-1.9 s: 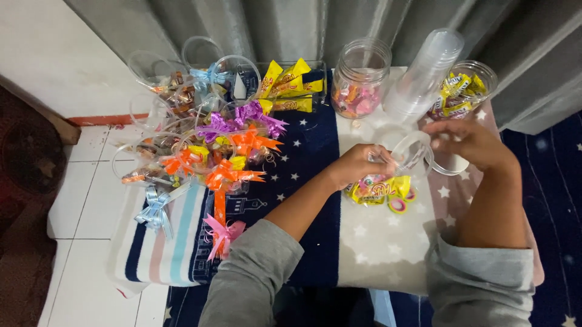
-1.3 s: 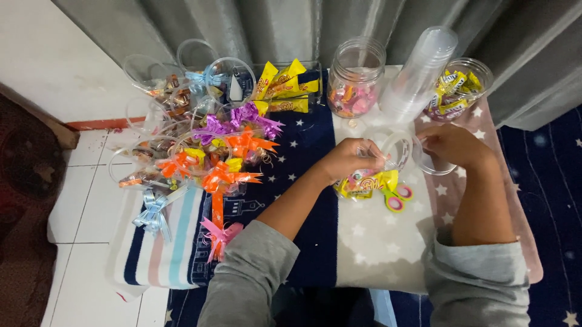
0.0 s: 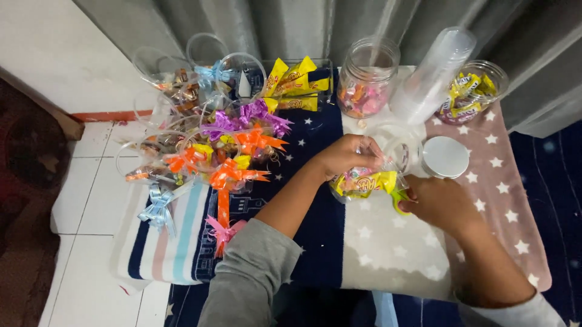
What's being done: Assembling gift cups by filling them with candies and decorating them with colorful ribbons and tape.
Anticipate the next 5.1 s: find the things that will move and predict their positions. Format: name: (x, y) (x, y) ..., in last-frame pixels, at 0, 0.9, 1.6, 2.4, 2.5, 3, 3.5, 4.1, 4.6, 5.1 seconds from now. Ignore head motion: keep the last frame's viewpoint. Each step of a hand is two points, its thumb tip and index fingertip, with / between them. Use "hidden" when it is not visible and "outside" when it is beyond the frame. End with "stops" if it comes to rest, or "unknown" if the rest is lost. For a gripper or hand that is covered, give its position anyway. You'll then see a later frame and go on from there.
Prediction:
clear gift cup with candies and loop handle: (360, 182) (360, 184) (359, 185) (351, 184) (350, 184) (351, 187) (353, 191) (360, 196) (374, 222) (377, 223)
roll of clear tape: (402, 154) (403, 157) (403, 158) (395, 158) (396, 158) (398, 163) (399, 169) (404, 170) (419, 196) (424, 196)
green and pink scissors: (398, 195) (439, 185) (435, 178) (420, 202) stops
left hand: (380, 162)/(380, 159) (380, 164)/(381, 160) (381, 167)/(381, 162) (368, 167)/(370, 162) (368, 168)/(369, 161) (370, 175)/(373, 168) (376, 182)/(379, 175) (382, 180)/(385, 173) (396, 206)/(406, 202) (395, 204)/(403, 199)
right hand: (403, 207)/(411, 196) (443, 189)/(429, 192) (438, 183)/(426, 183) (439, 152)/(430, 149) (439, 146)/(421, 149) (432, 147)/(418, 160) (427, 160)/(423, 163) (438, 142)/(438, 149) (446, 155)/(441, 156) (442, 158)/(458, 141)

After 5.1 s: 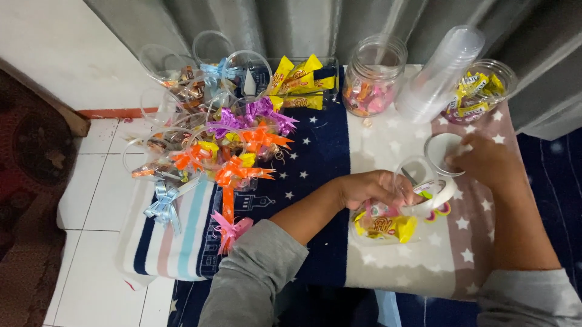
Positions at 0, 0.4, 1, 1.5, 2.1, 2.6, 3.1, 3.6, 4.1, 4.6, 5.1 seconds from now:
clear gift cup with candies and loop handle: (382, 223) (381, 219) (375, 211) (352, 184) (352, 175) (357, 150) (355, 146) (359, 146) (358, 146) (353, 146) (352, 147)
roll of clear tape: (430, 197) (424, 187) (404, 177) (385, 175) stops
left hand: (401, 204)/(408, 200) (398, 200)/(406, 195) (393, 198)/(397, 195) (368, 169)/(373, 161) (366, 157)/(369, 153) (361, 131)/(361, 126) (354, 126)/(351, 117) (362, 127)/(359, 117) (359, 126)/(356, 117) (356, 128)/(353, 121) (354, 127)/(352, 120)
right hand: (448, 159)/(464, 142) (457, 137)/(456, 128) (430, 148)/(423, 157) (431, 143)/(422, 151) (434, 138)/(428, 146) (439, 117)/(443, 111) (373, 108)/(379, 90) (392, 100)/(401, 80) (388, 92)/(404, 83) (384, 100)/(378, 110) (371, 111)/(368, 121)

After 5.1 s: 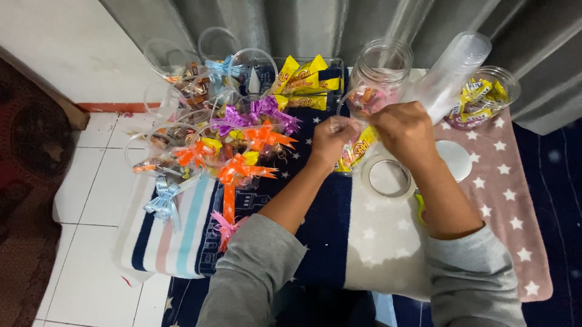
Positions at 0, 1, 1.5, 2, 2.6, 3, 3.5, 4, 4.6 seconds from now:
right hand: (376, 113)/(373, 122) (364, 126)/(367, 107) (362, 127)/(365, 107) (366, 118)/(368, 104) (361, 129)/(361, 111) (360, 126)/(363, 111) (367, 125)/(369, 107) (372, 124)/(390, 121) (370, 122)/(369, 116)

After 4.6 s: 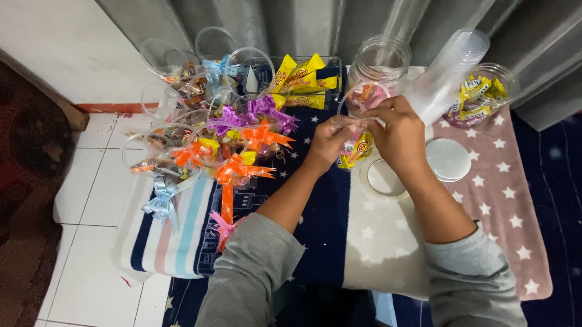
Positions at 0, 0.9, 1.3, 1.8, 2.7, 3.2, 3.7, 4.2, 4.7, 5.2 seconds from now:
left hand: (357, 128)/(359, 121) (365, 130)/(363, 117) (363, 128)/(363, 125) (366, 135)/(362, 120) (355, 127)/(351, 115) (354, 127)/(351, 119) (351, 125)/(348, 120) (351, 123)/(347, 118) (349, 123)/(346, 117) (346, 121)/(343, 117)
right hand: (368, 121)/(367, 115) (375, 126)/(373, 123) (373, 126)/(374, 122) (375, 128)/(377, 128) (369, 128)/(371, 110) (384, 100)/(383, 100) (377, 103)/(379, 91) (367, 118)/(370, 107) (371, 124)/(383, 87) (425, 102)/(423, 94)

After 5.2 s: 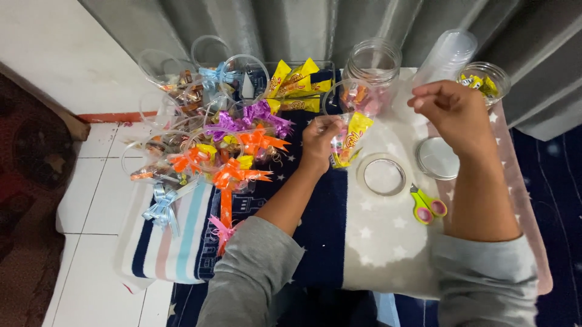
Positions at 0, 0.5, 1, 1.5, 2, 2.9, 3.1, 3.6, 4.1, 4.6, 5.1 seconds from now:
clear gift cup with candies and loop handle: (347, 141) (334, 124) (336, 121) (332, 124) stops
roll of clear tape: (382, 175) (382, 175) (382, 175) (382, 175) (382, 175) (382, 184) (382, 184) (382, 184) (383, 185) (378, 185) (378, 190)
green and pink scissors: (425, 204) (425, 204) (425, 204) (425, 204) (425, 204) (425, 204) (425, 204) (434, 209) (465, 172) (450, 160) (446, 199)
left hand: (341, 123)/(338, 119) (332, 118)/(327, 111) (337, 119)/(321, 101) (317, 117)/(291, 96) (399, 182)/(410, 161) (395, 160)/(399, 151) (410, 179)/(412, 167) (406, 195)/(412, 186) (408, 203)/(410, 188) (414, 186)/(411, 185) (411, 190)/(409, 187)
right hand: (416, 102)/(414, 94) (417, 138)/(415, 136) (416, 151)/(413, 144) (418, 151)/(415, 144) (417, 150)/(412, 143) (451, 149)/(452, 154) (446, 185)/(439, 188) (433, 223)/(445, 213) (449, 188)/(453, 167) (448, 173)/(460, 161) (453, 213)/(443, 201)

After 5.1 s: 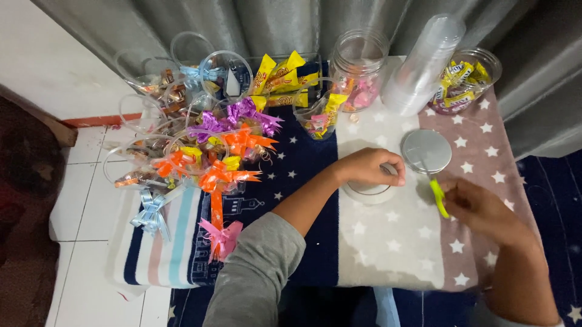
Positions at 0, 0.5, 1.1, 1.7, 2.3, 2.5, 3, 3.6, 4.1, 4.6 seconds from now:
roll of clear tape: (369, 184) (371, 188) (371, 187) (368, 189) (368, 188) (367, 188) (385, 176) (384, 135) (386, 140) (374, 143)
green and pink scissors: (436, 192) (440, 204) (437, 194) (434, 193) (437, 207) stops
left hand: (402, 183)/(401, 180) (399, 198)/(395, 191) (398, 198)/(394, 189) (393, 190)/(395, 187) (392, 180)/(399, 181) (392, 179)/(400, 180) (366, 202)/(386, 187) (371, 143)/(375, 140) (363, 151)/(382, 148) (353, 146)/(367, 150)
right hand: (445, 204)/(436, 192) (445, 213)/(442, 221) (444, 204)/(441, 206) (443, 201)/(438, 199) (409, 190)/(403, 161) (409, 178)/(403, 179) (436, 158)/(424, 155) (432, 135)/(432, 133) (428, 131)/(423, 129) (426, 136)/(426, 131)

